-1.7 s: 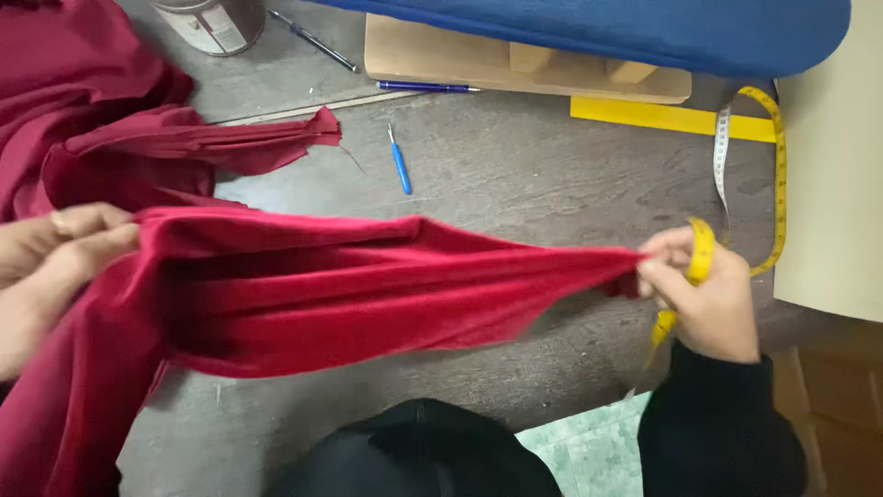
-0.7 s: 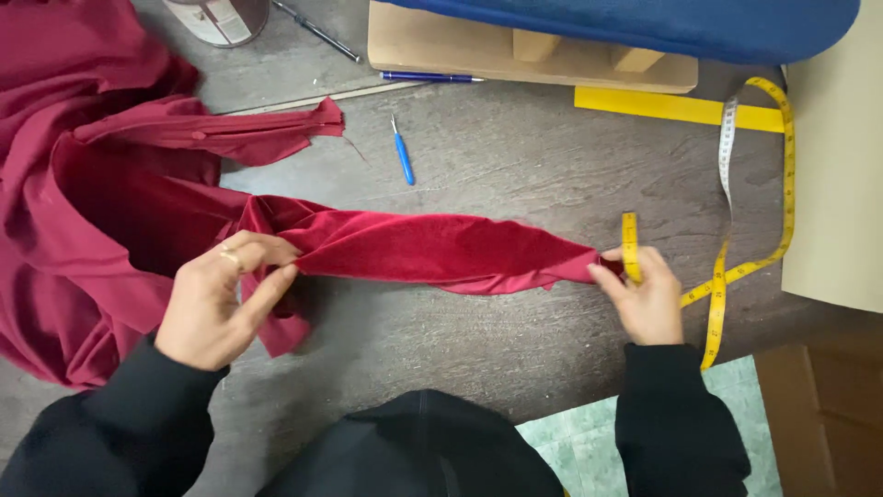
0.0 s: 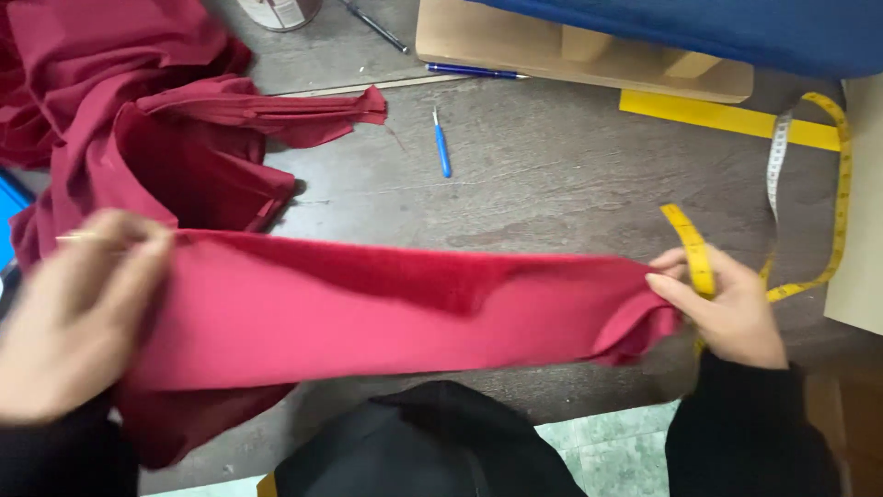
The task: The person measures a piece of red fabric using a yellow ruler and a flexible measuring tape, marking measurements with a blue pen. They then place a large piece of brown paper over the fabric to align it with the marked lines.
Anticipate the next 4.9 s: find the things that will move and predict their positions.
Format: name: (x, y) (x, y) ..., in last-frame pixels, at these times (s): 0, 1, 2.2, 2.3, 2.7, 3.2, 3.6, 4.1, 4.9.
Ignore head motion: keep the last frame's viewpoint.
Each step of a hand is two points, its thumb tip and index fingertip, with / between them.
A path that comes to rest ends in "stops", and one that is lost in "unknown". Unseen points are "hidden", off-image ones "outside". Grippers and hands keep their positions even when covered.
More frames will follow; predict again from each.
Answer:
red fabric panel: (373, 315) (424, 314) (389, 285) stops
yellow and white measuring tape: (842, 207) (842, 242) (530, 279) (583, 234) (505, 246) (516, 238) (654, 327) stops
dark blue pen: (475, 70) (475, 70) (475, 70) (475, 70) (475, 70) (464, 69) (465, 77) (514, 143) (722, 284)
left hand: (161, 241)/(171, 252) (327, 284)/(337, 247) (337, 282)/(343, 273) (343, 287)/(349, 277) (381, 295)/(376, 289) (371, 309)/(370, 300) (320, 273)/(327, 265) (151, 263)/(164, 248) (290, 296)/(298, 283)
right hand: (651, 280)/(654, 267) (607, 306)/(616, 298) (598, 272)/(587, 260) (645, 228)/(643, 217) (528, 181)/(530, 177) (490, 85)/(483, 72) (485, 98)/(485, 77) (494, 137)/(487, 127) (705, 278)/(689, 270)

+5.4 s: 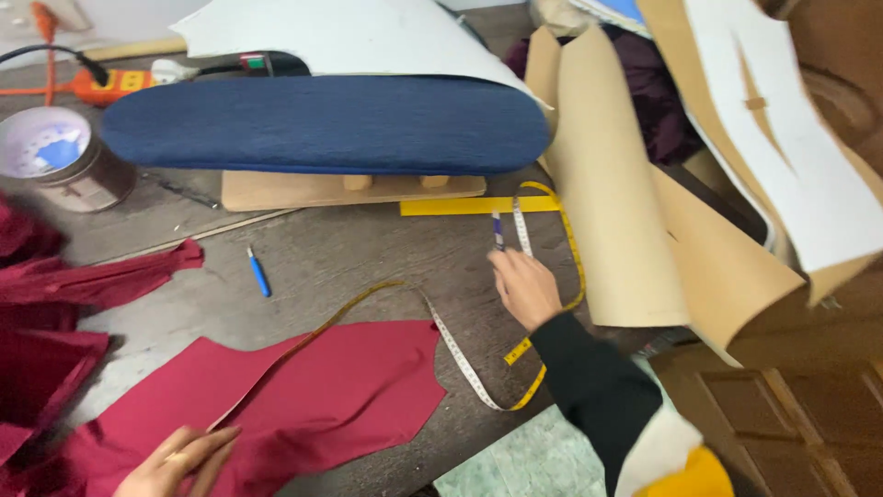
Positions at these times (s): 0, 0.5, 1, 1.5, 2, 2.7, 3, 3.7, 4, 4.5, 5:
dark blue pen: (498, 237) (512, 200) (503, 215) (499, 252) (489, 331) outside (262, 396) (210, 374) (198, 372) (176, 378) (75, 414)
yellow ruler: (497, 204) (500, 207) (508, 223) (476, 233) (428, 248) (220, 345) outside (105, 234) (99, 234) (103, 229) (133, 223)
left hand: (227, 451)/(237, 428) outside (304, 485)/(306, 468) (327, 425)/(327, 420) outside/(36, 470) (10, 378)/(44, 323) (61, 290)/(115, 283) (184, 319)/(192, 304) (187, 316)/(183, 304) (184, 317)/(171, 298) (186, 310)/(175, 290)
right hand: (500, 273)/(493, 262) (506, 231)/(509, 211) (509, 234)/(499, 226) unknown

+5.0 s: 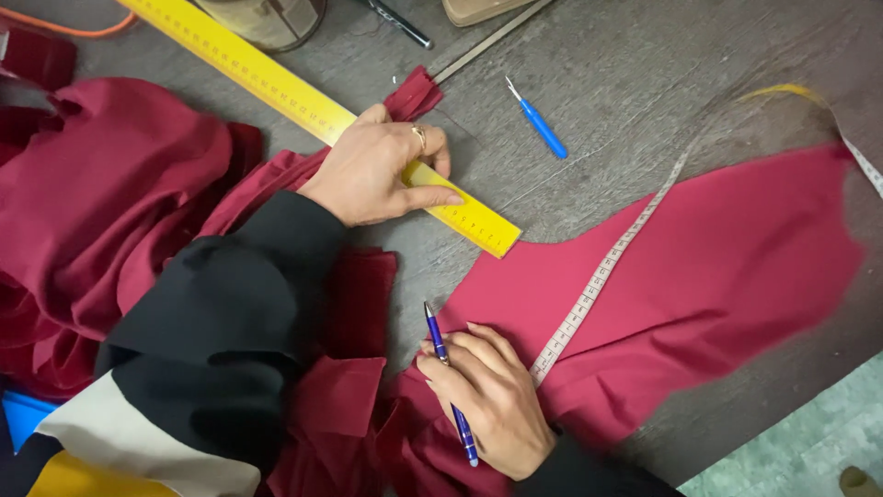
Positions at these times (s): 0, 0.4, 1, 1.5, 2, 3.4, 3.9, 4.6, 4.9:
dark blue pen: (450, 384) (553, 337) (580, 306) (581, 307) (582, 309) (574, 310) stops
yellow ruler: (297, 99) (301, 103) (305, 106) (309, 107) (311, 109) (317, 114) stops
right hand: (439, 374)/(419, 359) (530, 316)/(523, 287) (556, 282)/(557, 271) (556, 287)/(557, 275) (552, 285)/(558, 277) (543, 285)/(547, 282) stops

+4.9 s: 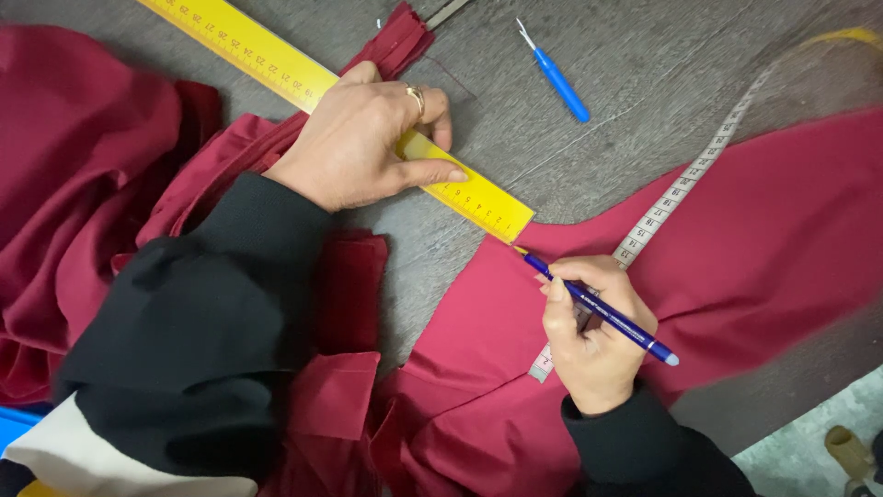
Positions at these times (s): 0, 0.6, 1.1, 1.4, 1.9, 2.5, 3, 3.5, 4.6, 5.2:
dark blue pen: (596, 305) (596, 304) (655, 311) (761, 292) (708, 273) (791, 68) (687, 117) (662, 133) (639, 159) (621, 200)
yellow ruler: (292, 75) (294, 76) (243, 57) (94, 90) outside outside outside outside outside outside
left hand: (466, 183)/(432, 151) (465, 183)/(431, 151) (473, 168)/(440, 134) (479, 143)/(445, 116) (552, 382)/(529, 377) (465, 400)/(420, 369) (454, 371)/(426, 336) (451, 369)/(427, 333) stops
right hand: (559, 276)/(560, 270) (560, 275)/(559, 271) (620, 276)/(622, 259) (729, 256)/(725, 227) (653, 287)/(653, 268) (751, 66)/(703, 44) (670, 100)/(614, 113) (635, 127)/(599, 132) (595, 164)/(582, 159) (571, 209)/(566, 209)

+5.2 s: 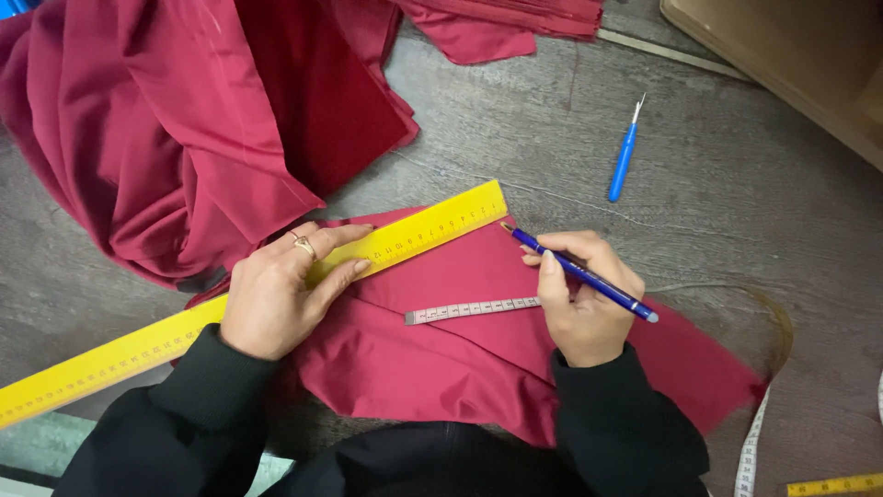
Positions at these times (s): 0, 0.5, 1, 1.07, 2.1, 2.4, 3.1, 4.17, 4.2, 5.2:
dark blue pen: (579, 272) (576, 268) (549, 303) (552, 301) (562, 284) (561, 283) (559, 281) (560, 282) (558, 282) (713, 238)
yellow ruler: (228, 311) (229, 311) (231, 308) (232, 307) (232, 309) (232, 309) (230, 308) (367, 243) (367, 243) (262, 221)
left hand: (360, 262)/(368, 229) (359, 263)/(369, 229) (358, 260)/(369, 229) (358, 260)/(370, 229) (359, 262)/(367, 231) (360, 262)/(370, 231) (358, 261)/(369, 228) (492, 208)/(486, 135) (492, 208)/(486, 136) (465, 177)/(457, 74)
right hand: (547, 246)/(543, 244) (544, 245)/(537, 246) (522, 276)/(517, 269) (525, 273)/(520, 267) (538, 255)/(533, 255) (536, 254)/(530, 253) (535, 253)/(529, 253) (537, 258)/(533, 251) (536, 257)/(531, 251) (698, 226)/(689, 201)

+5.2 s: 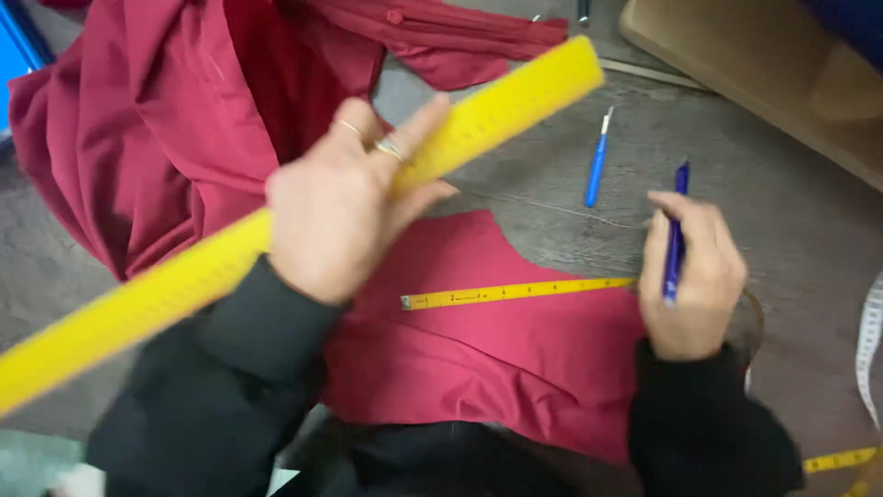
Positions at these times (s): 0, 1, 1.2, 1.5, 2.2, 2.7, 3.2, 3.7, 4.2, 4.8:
yellow and white measuring tape: (752, 359) outside outside (804, 378) outside (803, 436) (790, 415) (785, 412) (781, 411) (777, 411)
dark blue pen: (676, 232) (684, 190) stops
yellow ruler: (262, 242) (240, 145) stops
left hand: (447, 189)/(433, 99) (418, 317)/(411, 297) (415, 317)/(409, 295) (422, 305)/(419, 292) (492, 336)/(496, 328) (465, 259)/(472, 253) (471, 255)/(476, 250) stops
right hand: (663, 222)/(652, 199) (530, 337)/(524, 315) (631, 346)/(621, 328) (780, 397)/(776, 376) (510, 350)/(511, 343) (505, 273)/(502, 275) stops

